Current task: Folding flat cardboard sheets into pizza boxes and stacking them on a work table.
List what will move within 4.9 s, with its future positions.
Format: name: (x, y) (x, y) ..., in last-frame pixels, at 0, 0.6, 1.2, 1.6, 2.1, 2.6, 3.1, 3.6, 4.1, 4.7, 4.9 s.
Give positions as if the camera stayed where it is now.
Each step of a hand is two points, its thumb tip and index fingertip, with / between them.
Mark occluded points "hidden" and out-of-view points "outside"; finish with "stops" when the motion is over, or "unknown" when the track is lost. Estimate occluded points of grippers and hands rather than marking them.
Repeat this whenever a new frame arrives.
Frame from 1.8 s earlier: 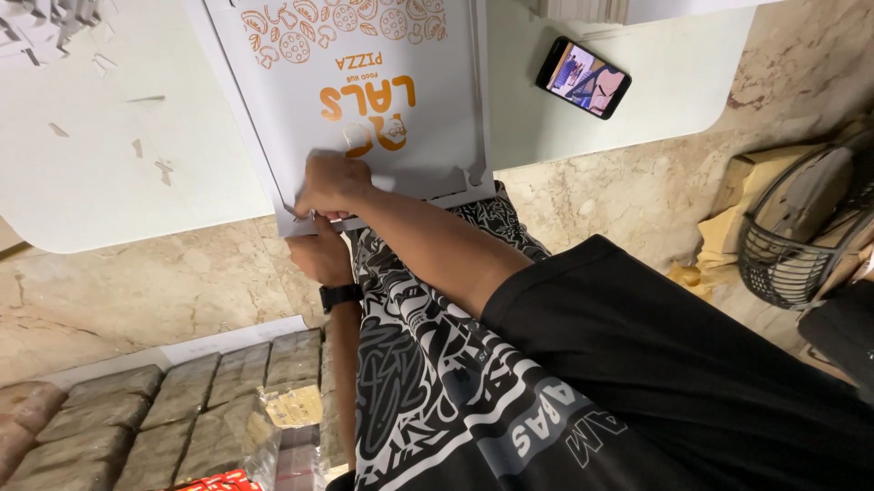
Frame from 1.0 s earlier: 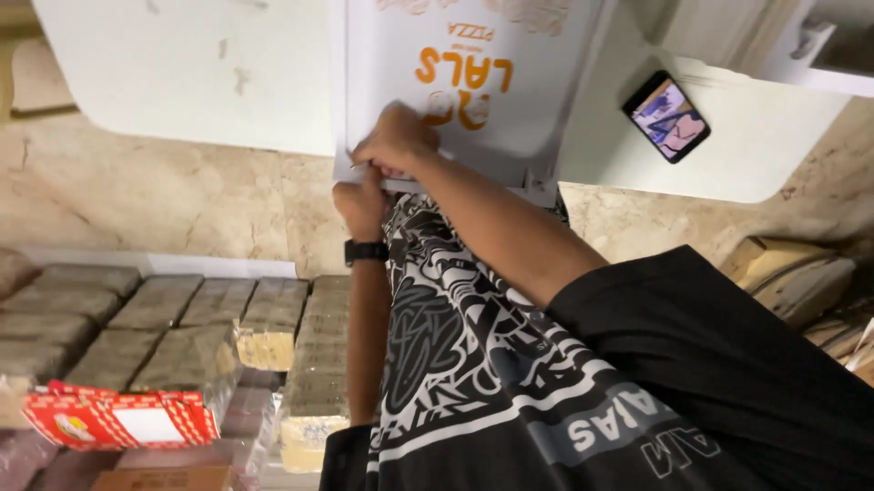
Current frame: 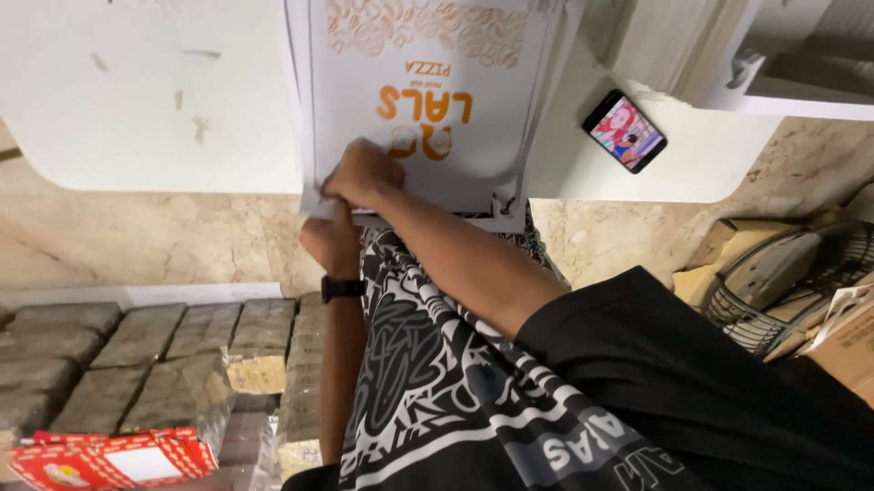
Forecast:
bundle of white cardboard trim frames: (417, 221) (440, 213) (419, 219) (411, 229) (403, 228) (413, 218) (437, 228) (444, 220) (452, 221) stops
left hand: (342, 206)/(347, 224) (321, 189)/(314, 197) (330, 182)/(326, 195) (326, 179)/(330, 194) (318, 191)/(328, 199) (318, 209)/(332, 215) (327, 215)/(346, 206) (325, 210)/(310, 204) outside outside outside
right hand: (330, 189)/(344, 186) (331, 181)/(348, 178) (328, 185)/(344, 182) (330, 181)/(343, 188) (321, 182)/(342, 181) (337, 174)/(358, 183) (506, 248)/(523, 184) (526, 237)/(536, 212) (523, 232)/(536, 197) (524, 229)/(534, 204) (528, 232)/(530, 204)

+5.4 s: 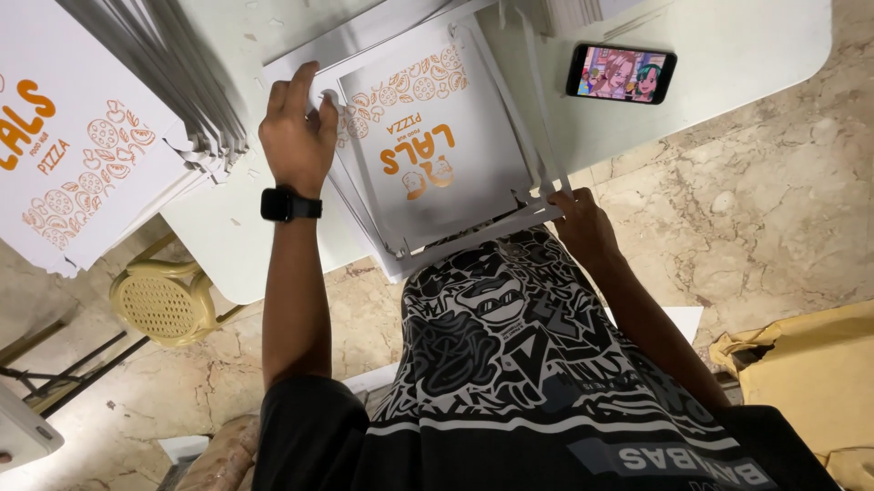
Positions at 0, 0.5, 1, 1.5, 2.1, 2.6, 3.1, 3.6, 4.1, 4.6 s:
bundle of white cardboard trim frames: (478, 236) (475, 236) (478, 240) (474, 240) (476, 238) (468, 242) (489, 243) (495, 252) (509, 238) (523, 223)
left hand: (320, 93)/(315, 67) (289, 130)/(271, 106) (309, 131)/(291, 105) (299, 134)/(287, 105) (294, 132)/(280, 100) (296, 155)/(283, 118) (300, 223)/(271, 191) (285, 262)/(228, 232) (302, 266)/(250, 240) (334, 274)/(308, 265)
right hand: (558, 214)/(552, 199) (553, 207)/(543, 192) (552, 212)/(540, 184) (555, 211)/(543, 191) (556, 212)/(542, 187) (527, 194)/(542, 185) (551, 188)/(552, 189) (536, 170)/(554, 151) (545, 153)/(558, 154) (558, 140)/(564, 131)

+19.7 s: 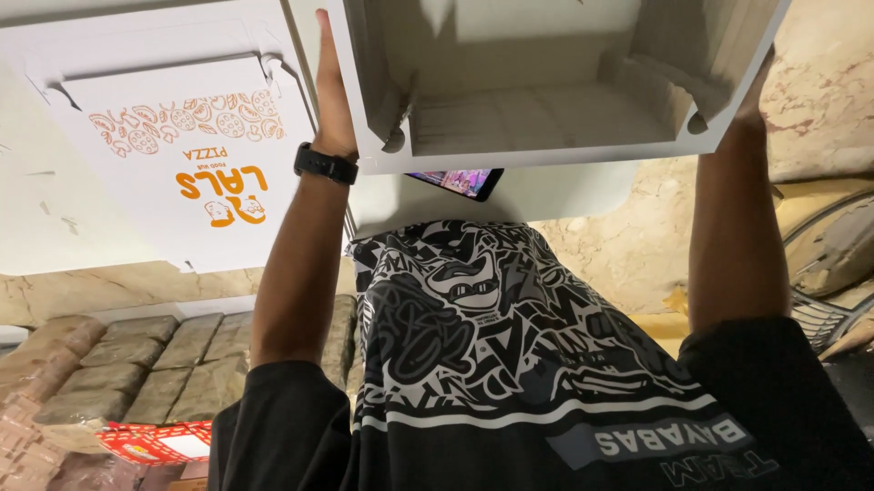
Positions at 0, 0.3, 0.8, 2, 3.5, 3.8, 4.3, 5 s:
bunch of printed flat pizza box blanks: (208, 166) (208, 166) (208, 166) (203, 172) (135, 231) (121, 236) (103, 297) outside
tall stack of hollow cardboard frames: (546, 55) (544, 64) (363, 139) stops
left hand: (318, 19)/(359, 14) (321, 44)/(328, 35) (264, 101)/(293, 63) (155, 211)/(136, 203) (77, 239)/(29, 212) (48, 268)/outside outside outside
right hand: (793, 127)/(741, 99) (798, 69)/(749, 46) (722, 115)/(698, 109) (301, 240)/(326, 213) (271, 243)/(282, 221) (268, 262)/(269, 252) (263, 294)/(264, 277) (173, 459)/(117, 463)

